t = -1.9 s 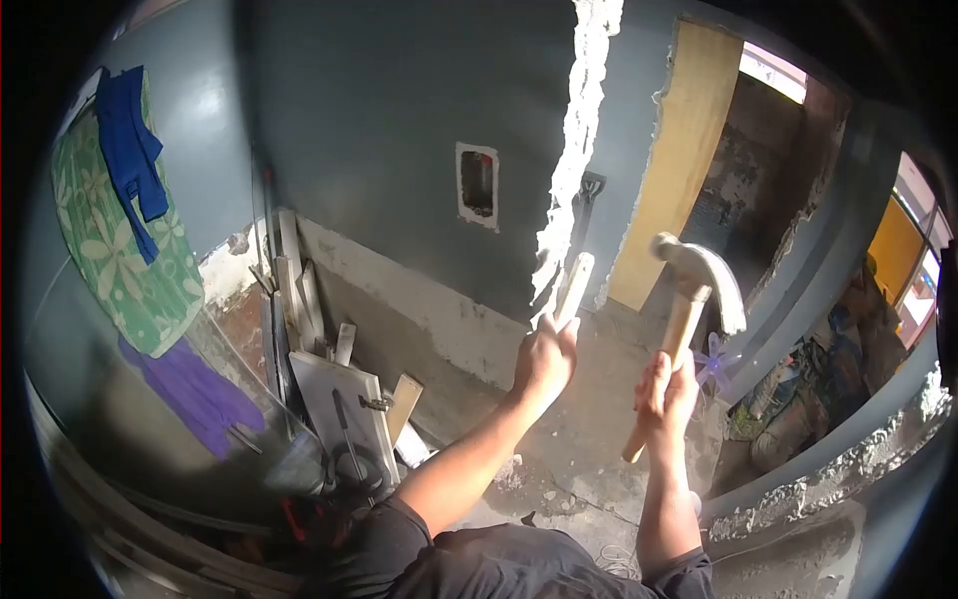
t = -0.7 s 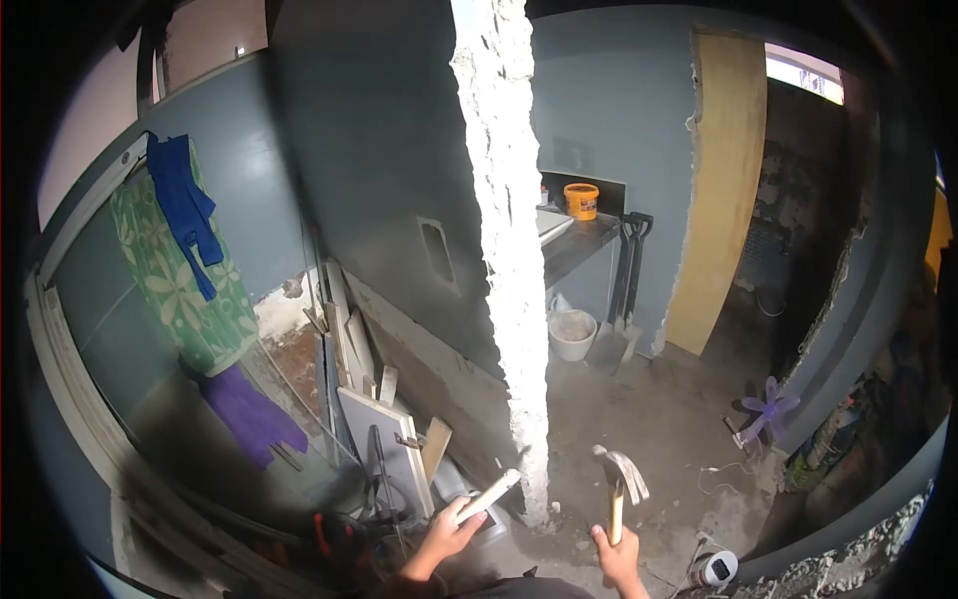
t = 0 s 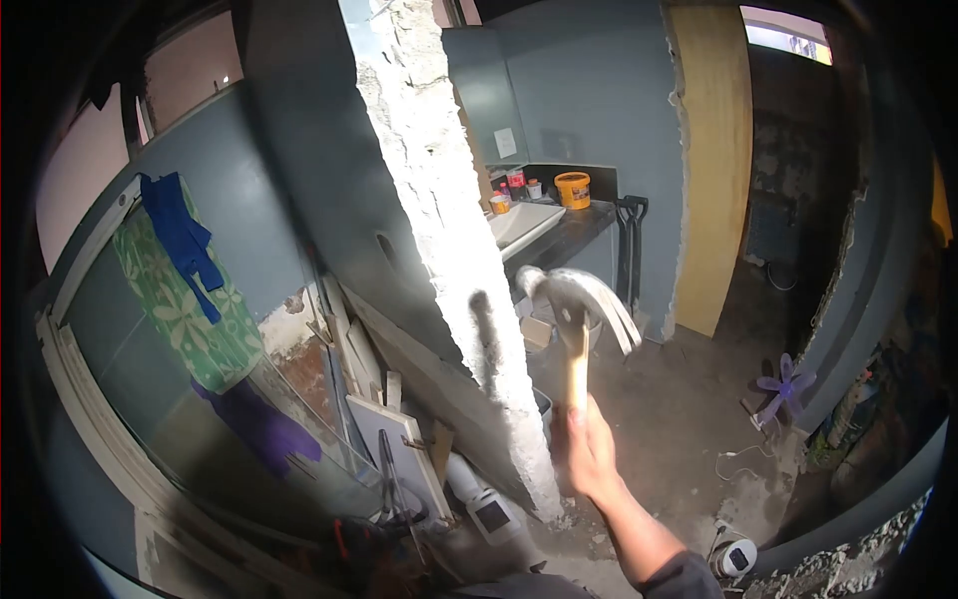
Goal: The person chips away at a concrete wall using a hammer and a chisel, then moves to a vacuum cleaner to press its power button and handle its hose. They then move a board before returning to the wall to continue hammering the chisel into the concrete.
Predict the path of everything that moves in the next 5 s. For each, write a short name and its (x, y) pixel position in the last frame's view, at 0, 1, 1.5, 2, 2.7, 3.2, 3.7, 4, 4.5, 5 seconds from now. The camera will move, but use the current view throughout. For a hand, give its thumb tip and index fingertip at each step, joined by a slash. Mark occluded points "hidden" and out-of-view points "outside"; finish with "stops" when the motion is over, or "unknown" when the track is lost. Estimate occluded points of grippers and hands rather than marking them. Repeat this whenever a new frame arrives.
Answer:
claw hammer with wooden handle: (576, 347) (605, 547) (615, 552) (624, 555) (610, 595) (547, 556) (418, 497) (351, 466) (274, 488) (286, 485)
chisel with white pipe handle: hidden hidden hidden (480, 288) (434, 337) (420, 338) (417, 325) (408, 324) (388, 321) (397, 321)
left hand: (424, 562)/(416, 564) (416, 528)/(410, 531) unknown
right hand: (572, 407)/(563, 420) (607, 560)/(616, 561) unknown

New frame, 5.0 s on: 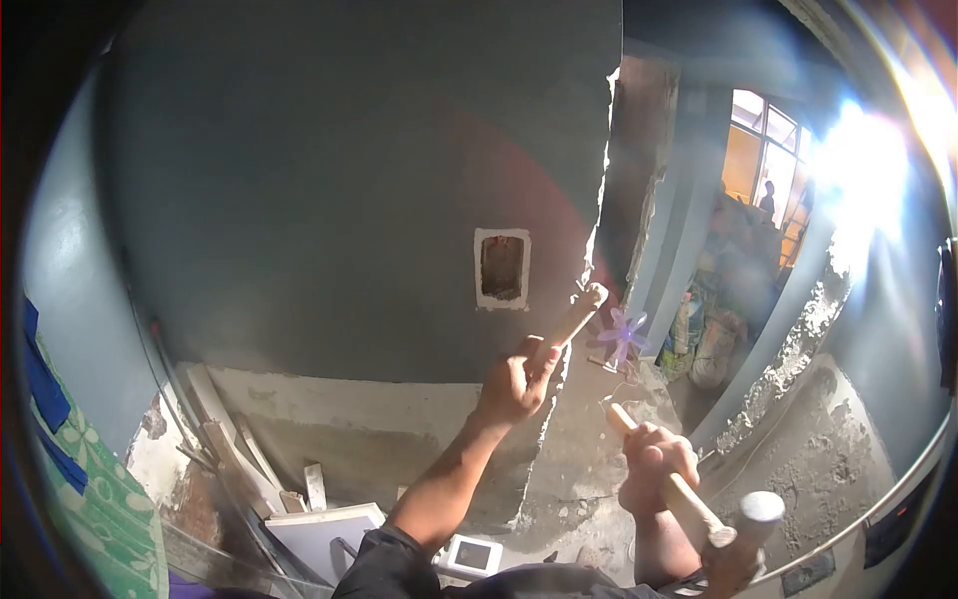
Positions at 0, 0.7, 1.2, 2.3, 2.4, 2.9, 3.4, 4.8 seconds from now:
claw hammer with wooden handle: (692, 509) (612, 394) (634, 418) (649, 488) (648, 493) (649, 449) (633, 408) (665, 389)
chisel with white pipe handle: (570, 323) (567, 319) (572, 319) (581, 332) (584, 343) (573, 333) (568, 330) (582, 318)
left hand: (554, 351)/(548, 356) (552, 350)/(549, 355) (554, 349)/(547, 358) (563, 358)/(551, 359) (567, 367)/(553, 362) (564, 361)/(550, 364) (553, 357)/(539, 365) (569, 354)/(549, 365)
right hand: (642, 436)/(638, 447) (595, 419)/(603, 413) (610, 426)/(615, 427) (601, 445)/(607, 460) (607, 449)/(615, 464) (606, 434)/(613, 451) (605, 422)/(609, 436) (624, 404)/(631, 416)

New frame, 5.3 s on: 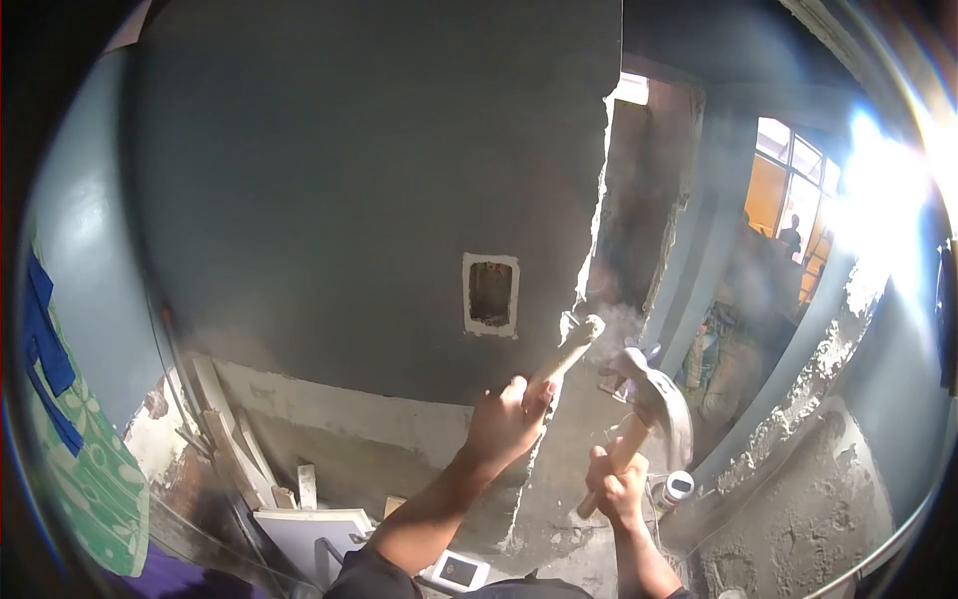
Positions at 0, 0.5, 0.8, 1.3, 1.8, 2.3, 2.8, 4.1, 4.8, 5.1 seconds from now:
claw hammer with wooden handle: (635, 431) (643, 444) (697, 501) (731, 524) (657, 500) (683, 484) (657, 467) (670, 506) (588, 594) outside
chisel with white pipe handle: (569, 352) (573, 352) (571, 351) (573, 350) (603, 404) outside outside outside outside outside
left hand: (551, 382)/(530, 399) (557, 384)/(531, 404) (554, 384)/(531, 402) (556, 382)/(532, 403) (581, 427)/(562, 420) outside outside outside outside outside
right hand: (598, 453)/(606, 468) (597, 457)/(603, 474) (626, 457)/(628, 466) (665, 471)/(663, 478) (613, 483)/(621, 495) (655, 497)/(652, 495) (628, 477)/(626, 484) (658, 519)/(659, 523) outside outside

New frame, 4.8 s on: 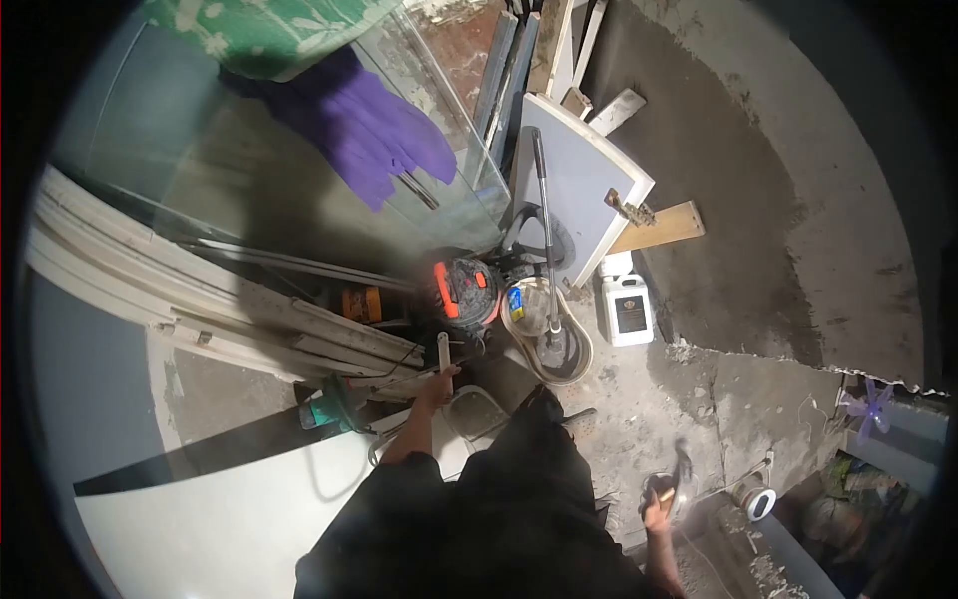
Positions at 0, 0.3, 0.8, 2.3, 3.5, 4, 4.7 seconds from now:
claw hammer with wooden handle: (671, 491) (577, 365) (508, 229) (460, 261) (455, 280) (432, 280) (438, 265)
chisel with white pipe handle: (445, 353) (430, 311) (448, 272) (433, 278) (437, 268) (418, 292) (401, 292)
black and red vacuum cleaner with hose: (464, 292) (464, 292) (458, 291) (454, 287) (455, 297) (449, 312) (451, 308)
left hand: (454, 367)/(455, 371) (441, 309)/(449, 311) (455, 278)/(446, 286) (441, 278)/(443, 289) (447, 276)/(445, 287) (432, 300)/(436, 301) (412, 301)/(421, 314)
right hand: (650, 486)/(653, 477) (560, 378)/(571, 383) (513, 228)/(522, 223) (471, 263)/(473, 259) (463, 281)/(455, 276) (442, 273)/(430, 270) (444, 267)/(430, 260)

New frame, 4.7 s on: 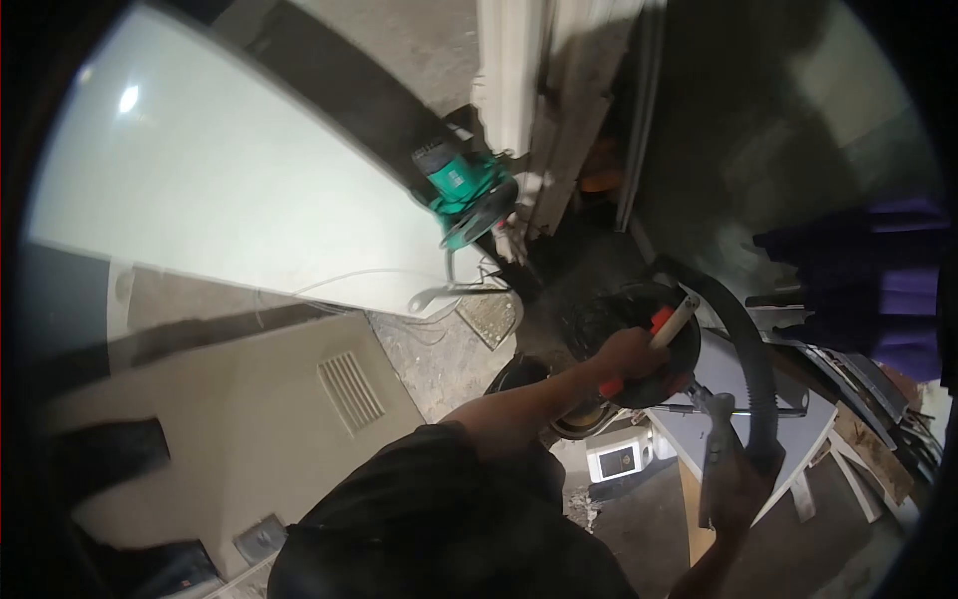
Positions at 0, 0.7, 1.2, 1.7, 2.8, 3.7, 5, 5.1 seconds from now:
claw hammer with wooden handle: (724, 464) outside (371, 465) (361, 372) (535, 571) outside outside outside
chisel with white pipe handle: (672, 325) (438, 466) (346, 409) (334, 362) hidden (564, 457) outside outside
black and red vacuum cleaner with hose: (636, 344) (492, 446) (392, 420) (384, 377) (404, 351) stops
left hand: (664, 353)/(644, 352) (446, 495)/(447, 495) (354, 424)/(361, 429) (344, 371)/(351, 376) (388, 442)/(393, 437) (544, 483)/(543, 471) outside outside
right hand: (720, 472)/(731, 454) outside/(505, 593) (391, 475)/(375, 458) (373, 376)/(368, 365) (525, 584)/(531, 584) outside outside outside

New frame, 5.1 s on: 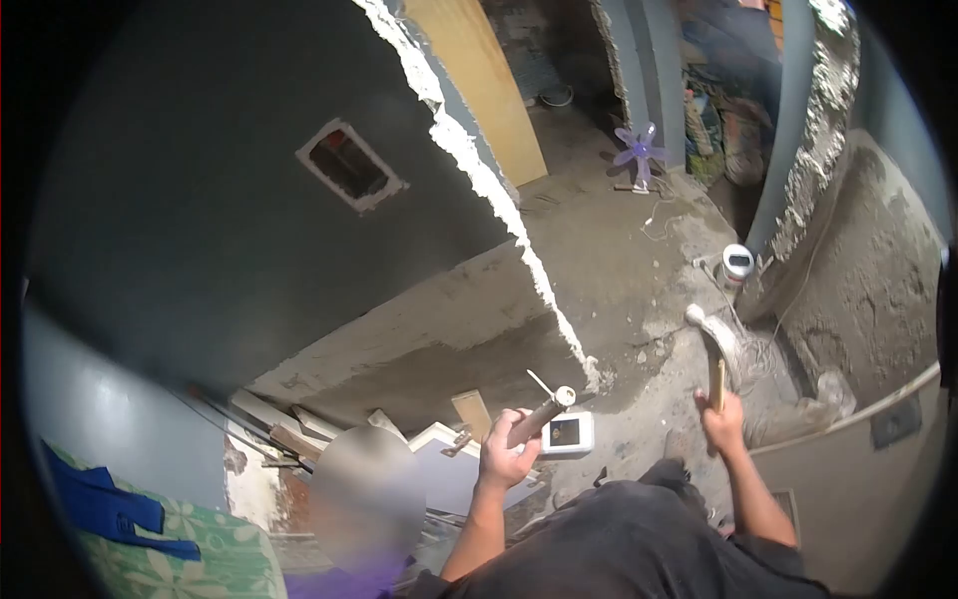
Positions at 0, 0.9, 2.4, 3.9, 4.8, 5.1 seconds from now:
claw hammer with wooden handle: (718, 374) (696, 315) (698, 346) (490, 211) (455, 180) (455, 169)
chisel with white pipe handle: (540, 418) (513, 314) (408, 142) (404, 91) (628, 184) (636, 189)
left hand: (538, 435)/(530, 420) (531, 335)/(497, 326) (424, 163)/(404, 173) (456, 43)/(443, 123) (626, 182)/(629, 174) (630, 186)/(630, 183)
right hand: (701, 394)/(708, 408) (696, 331)/(706, 336) (704, 360)/(718, 362) (499, 220)/(492, 227) (463, 167)/(468, 185) (468, 150)/(476, 177)

